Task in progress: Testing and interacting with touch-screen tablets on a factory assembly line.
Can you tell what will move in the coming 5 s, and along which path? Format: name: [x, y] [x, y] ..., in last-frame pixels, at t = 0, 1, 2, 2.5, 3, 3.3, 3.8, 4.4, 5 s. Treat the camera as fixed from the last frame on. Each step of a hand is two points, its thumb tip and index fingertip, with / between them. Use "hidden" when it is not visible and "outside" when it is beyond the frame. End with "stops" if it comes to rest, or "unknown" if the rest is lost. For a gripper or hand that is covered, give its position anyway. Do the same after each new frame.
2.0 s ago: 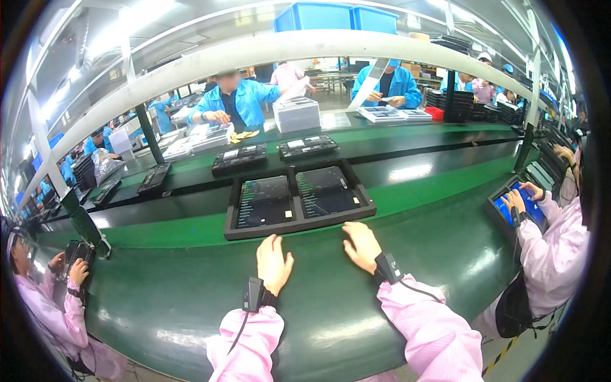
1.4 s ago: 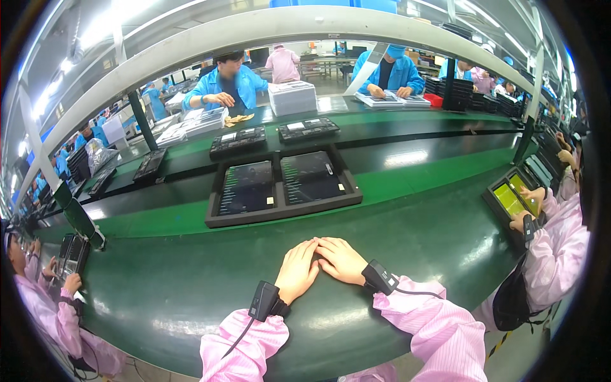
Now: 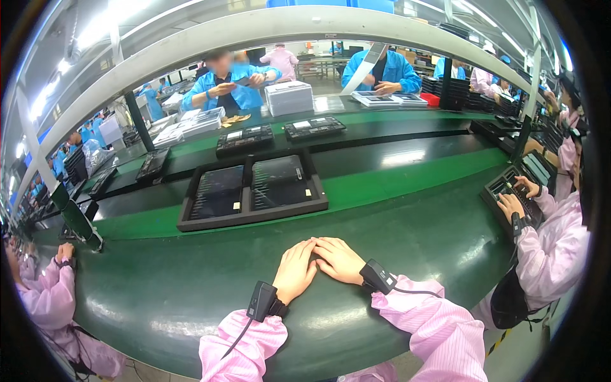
black foam tray holding two tablets: [512, 198] [512, 198] [458, 233] [460, 234] [410, 285] [400, 282] stops
left hand: [313, 264]/[314, 241] [326, 261]/[325, 239] [331, 256]/[329, 241] [338, 269]/[338, 258] [285, 332]/[263, 307] [293, 334]/[273, 312] [352, 372]/[367, 341] [350, 357]/[354, 335] [332, 351]/[332, 338]
right hand: [319, 263]/[312, 246] [330, 259]/[324, 243] [406, 297]/[410, 281] [397, 312]/[398, 298] outside/[332, 375] [440, 329]/[442, 310] [441, 333]/[441, 313] [437, 320]/[445, 298] [448, 315]/[452, 297]

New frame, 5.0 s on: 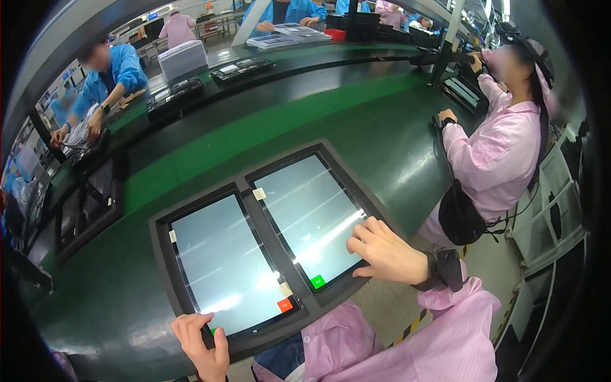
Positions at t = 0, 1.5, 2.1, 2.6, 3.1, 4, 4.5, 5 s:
left hand: [219, 329]/[210, 316] [233, 336]/[224, 324] [311, 278]/[329, 256] [298, 272]/[310, 246] [144, 269]/[137, 258] stops
right hand: [358, 270]/[356, 250] [375, 200]/[380, 198] [374, 202]/[379, 200] [373, 203]/[378, 200] [314, 287]/[313, 276] [262, 327]/[254, 319] [260, 322]/[253, 317] [283, 246]/[284, 240]

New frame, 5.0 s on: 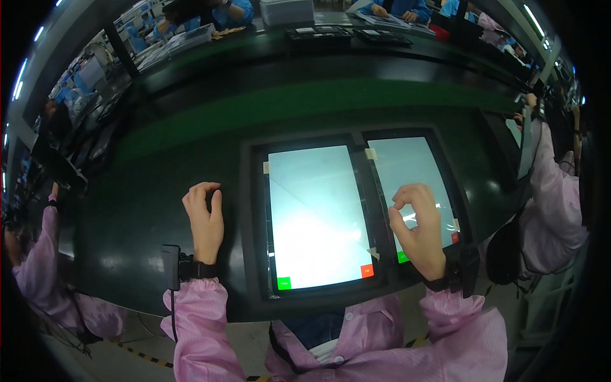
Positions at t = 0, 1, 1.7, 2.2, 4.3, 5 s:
left hand: [218, 193]/[218, 186] [226, 207]/[226, 198] [263, 209]/[269, 186] [255, 191]/[260, 163] [338, 294]/[359, 260] [336, 298]/[364, 263]
right hand: [393, 213]/[399, 208] [417, 270]/[407, 258] [425, 188]/[421, 172] [429, 171]/[421, 155] [460, 231]/[448, 214] [459, 228]/[447, 213]

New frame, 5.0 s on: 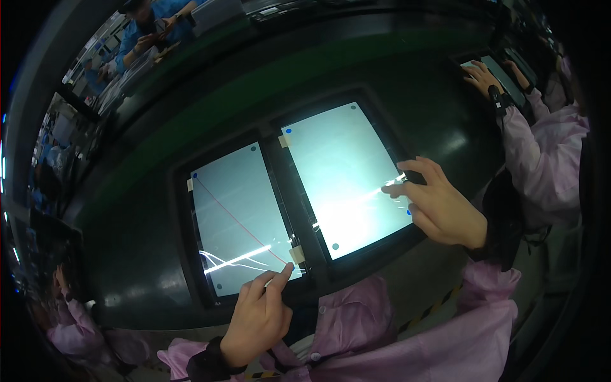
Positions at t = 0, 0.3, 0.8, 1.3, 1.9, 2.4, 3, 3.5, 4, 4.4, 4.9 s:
left hand: [276, 304]/[292, 267] [237, 290]/[215, 270] [228, 286]/[208, 272] [225, 288]/[208, 272] [195, 261]/[191, 240] [233, 170]/[241, 143] [228, 201]/[237, 173] [217, 270]/[219, 246] [213, 305]/[214, 279] [214, 312]/[220, 287] [190, 229]/[179, 209]
right hand: [415, 208]/[394, 192] [344, 147]/[316, 130] [342, 150]/[322, 141] [423, 210]/[395, 193] [431, 172]/[412, 142] [373, 127]/[359, 109] [378, 164]/[356, 147] [374, 243]/[346, 220] [375, 268]/[344, 242] [377, 269]/[345, 242] [347, 150]/[348, 142]

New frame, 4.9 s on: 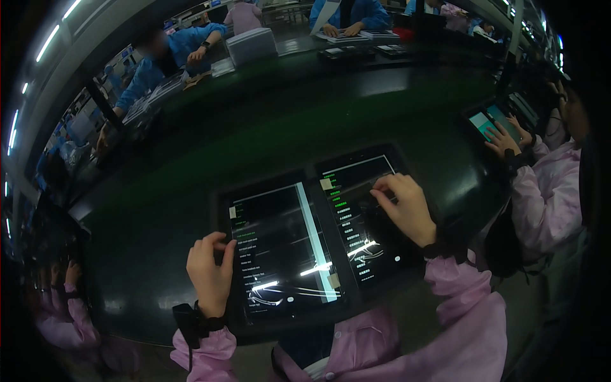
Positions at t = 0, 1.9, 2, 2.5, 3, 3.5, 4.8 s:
left hand: [227, 252]/[219, 233] [230, 218]/[232, 193] [227, 220]/[230, 194] [233, 278]/[238, 251] [253, 344]/[259, 319] [310, 321]/[329, 296] [272, 325]/[288, 303]
right hand: [377, 195]/[379, 188] [387, 169]/[379, 153] [387, 169]/[379, 153] [419, 208]/[407, 190] [442, 276]/[429, 250] [386, 293]/[365, 270] [395, 274]/[372, 251]

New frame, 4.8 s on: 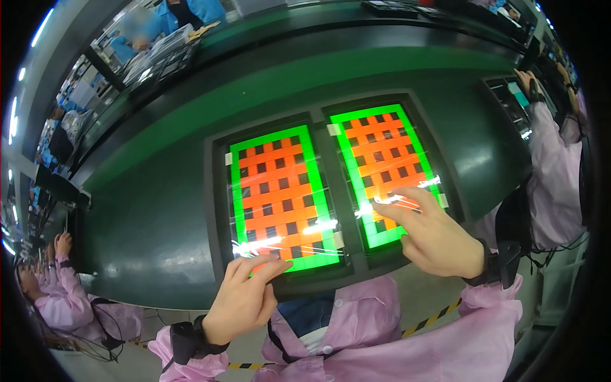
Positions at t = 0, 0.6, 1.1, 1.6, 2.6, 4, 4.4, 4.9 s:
left hand: [265, 288]/[284, 263] [263, 184]/[268, 141] [253, 187]/[248, 154] [258, 208]/[263, 173] [254, 245]/[267, 218] [240, 282]/[255, 253] [247, 178]/[256, 141] [260, 283]/[279, 250]
right hand: [409, 239]/[385, 209] [386, 151]/[375, 124] [390, 149]/[385, 122] [398, 174]/[390, 143] [418, 209]/[406, 185] [388, 154]/[375, 130] [413, 239]/[396, 216] [386, 140]/[370, 116]

